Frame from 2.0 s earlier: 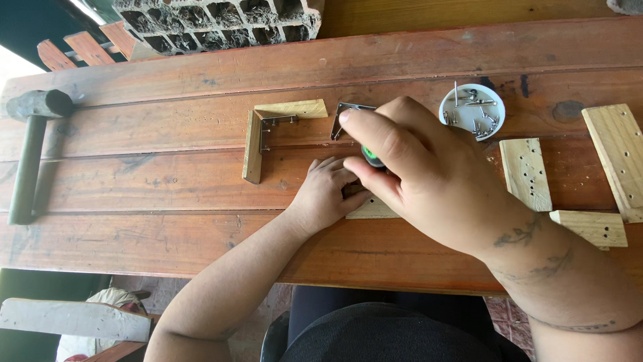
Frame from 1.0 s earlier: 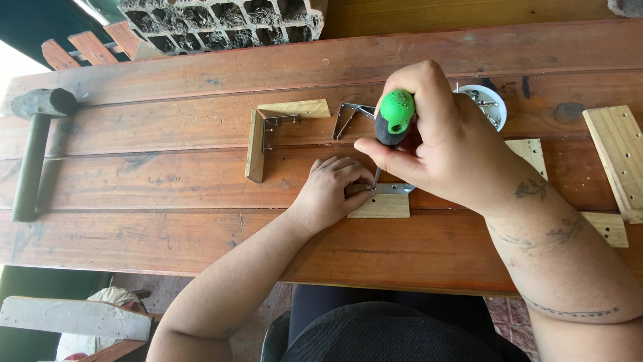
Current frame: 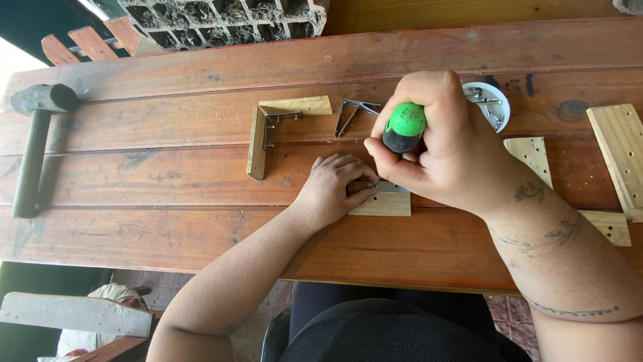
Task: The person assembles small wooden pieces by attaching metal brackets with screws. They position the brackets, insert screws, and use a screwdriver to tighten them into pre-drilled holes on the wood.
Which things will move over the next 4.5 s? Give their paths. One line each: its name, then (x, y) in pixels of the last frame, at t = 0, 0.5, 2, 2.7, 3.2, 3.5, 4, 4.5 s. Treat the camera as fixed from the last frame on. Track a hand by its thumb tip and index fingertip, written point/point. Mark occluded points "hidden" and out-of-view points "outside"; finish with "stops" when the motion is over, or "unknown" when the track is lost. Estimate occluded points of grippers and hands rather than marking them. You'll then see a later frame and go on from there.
green and black screwdriver: (400, 139) (391, 156) (393, 135) (434, 127) (461, 148) (441, 159) (452, 147) (452, 147)
right hand: (372, 137)/(384, 128) (390, 172)/(371, 131) (366, 151)/(394, 103) (414, 117)/(452, 73) (465, 177)/(475, 175) (448, 196)/(434, 191) (423, 192)/(423, 166) (442, 188)/(443, 167)

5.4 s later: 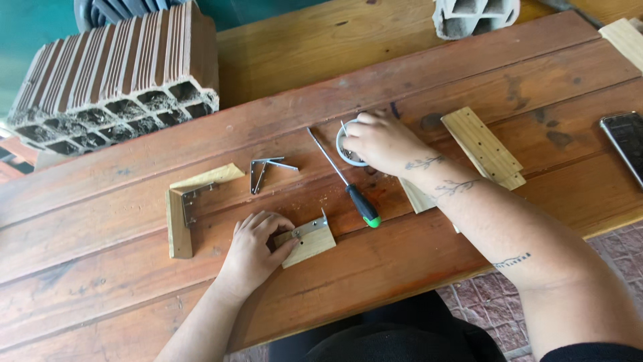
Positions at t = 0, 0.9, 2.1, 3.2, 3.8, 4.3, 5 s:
green and black screwdriver: (350, 187) (350, 187) (350, 187) (350, 187) (350, 187) (346, 187) (342, 144)
left hand: (295, 244)/(291, 230) (292, 241)/(289, 232) (296, 242)/(290, 228) (296, 242)/(291, 229) (320, 234)/(308, 215) (314, 226)/(310, 218) (311, 224)/(311, 224)
right hand: (348, 147)/(351, 147) (362, 153)/(358, 145) (313, 217)/(313, 219) (315, 216)/(317, 219) (320, 220)/(318, 220) (350, 213)/(346, 182) (348, 149)/(352, 123)

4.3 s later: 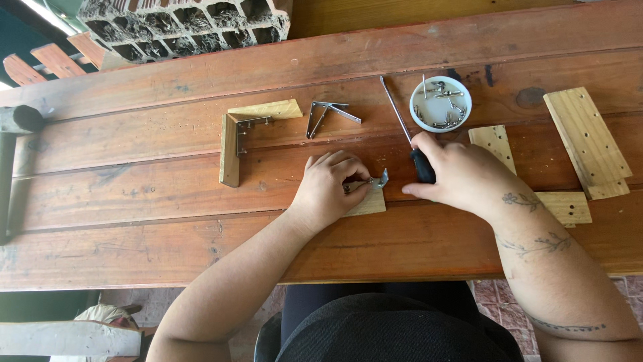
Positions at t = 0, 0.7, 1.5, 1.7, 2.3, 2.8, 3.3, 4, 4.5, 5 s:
green and black screwdriver: (415, 153) (443, 97) (400, 113) (393, 115) (388, 125) (377, 133) (372, 126) (379, 125) (365, 127) (374, 121)
right hand: (411, 181)/(415, 148) (446, 105)/(464, 73) (399, 107)/(406, 67) (388, 114)/(395, 72) (366, 126)/(390, 98) (379, 146)/(365, 83) (365, 140)/(359, 82) (362, 134)/(382, 77) (364, 142)/(360, 79) (354, 140)/(371, 75)

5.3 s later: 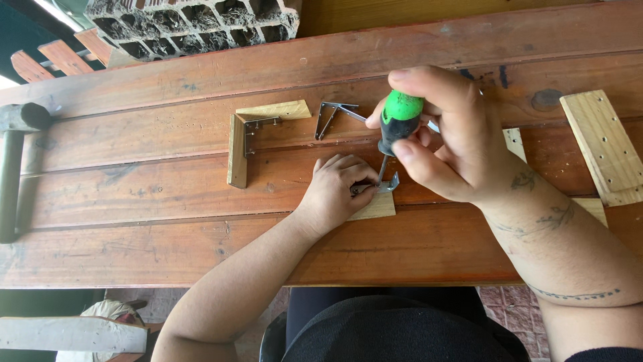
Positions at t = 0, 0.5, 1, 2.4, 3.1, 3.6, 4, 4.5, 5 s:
green and black screwdriver: (395, 130) (394, 133) (409, 138) (400, 131) (384, 134) (386, 138) (396, 131) (405, 134) (401, 126)
right hand: (385, 141)/(400, 86) (380, 152)/(406, 93) (372, 148)/(427, 105) (370, 154)/(405, 78) (365, 151)/(371, 93) (375, 155)/(379, 94) (382, 144)/(392, 89) (372, 147)/(384, 79) (387, 143)/(384, 89)

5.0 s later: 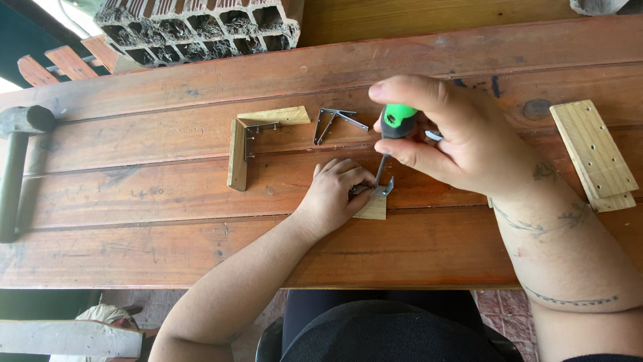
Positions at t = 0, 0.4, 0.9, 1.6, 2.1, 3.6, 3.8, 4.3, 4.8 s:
green and black screwdriver: (395, 130) (395, 121) (399, 138) (387, 151) (388, 138) (448, 147) (432, 154) (427, 160) (417, 159)
left hand: (371, 190)/(371, 186) (371, 191)/(371, 188) (370, 191)/(371, 188) (373, 191)/(371, 187) (373, 190)/(371, 188) (374, 193)/(373, 188) (373, 192)/(371, 190) (365, 188)/(369, 184) (350, 196)/(353, 186)
right hand: (382, 146)/(379, 95) (372, 140)/(384, 83) (367, 144)/(388, 90) (378, 168)/(373, 119) (374, 153)/(377, 103) (456, 170)/(458, 159) (452, 181)/(425, 173) (421, 190)/(417, 177) (403, 204)/(402, 186)

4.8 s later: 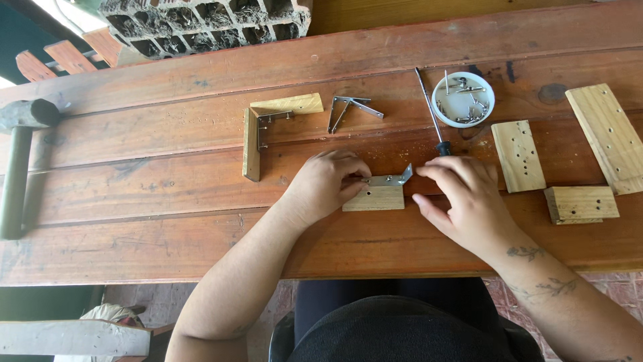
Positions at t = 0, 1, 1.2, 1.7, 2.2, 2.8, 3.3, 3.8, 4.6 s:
small drilled wooden block: (373, 196) (381, 195) (381, 196) (370, 193) (355, 184) (350, 172) (354, 164) (350, 163) (337, 154)
metal L-bracket: (389, 180) (392, 180) (392, 180) (393, 178) (370, 173) (364, 160) (367, 151) stops
wooden block with many holes: (517, 156) (517, 156) (517, 156) (517, 156) (517, 156) (517, 156) (515, 155) (502, 148) (402, 204)
small metal screw: (366, 180) hidden hidden hidden hidden (345, 159) (344, 155) (344, 151) hidden
small metal screw: (389, 179) (393, 177) (393, 177) (385, 178) (367, 171) (363, 159) (366, 150) (365, 149) hidden
left hand: (363, 187)/(366, 177) (369, 182)/(371, 179) (369, 185)/(371, 180) (364, 185)/(365, 175) (349, 172)/(349, 164) (341, 163)/(340, 156) (342, 153)/(343, 151) (337, 157)/(332, 141) (341, 177)/(338, 129)
right hand: (419, 193)/(417, 175) (396, 212)/(397, 167) (404, 208)/(401, 180) (396, 215)/(394, 185) (399, 212)/(397, 195) (432, 186)/(433, 178) (496, 174)/(532, 139) (496, 169)/(526, 136) (410, 223)/(394, 193)

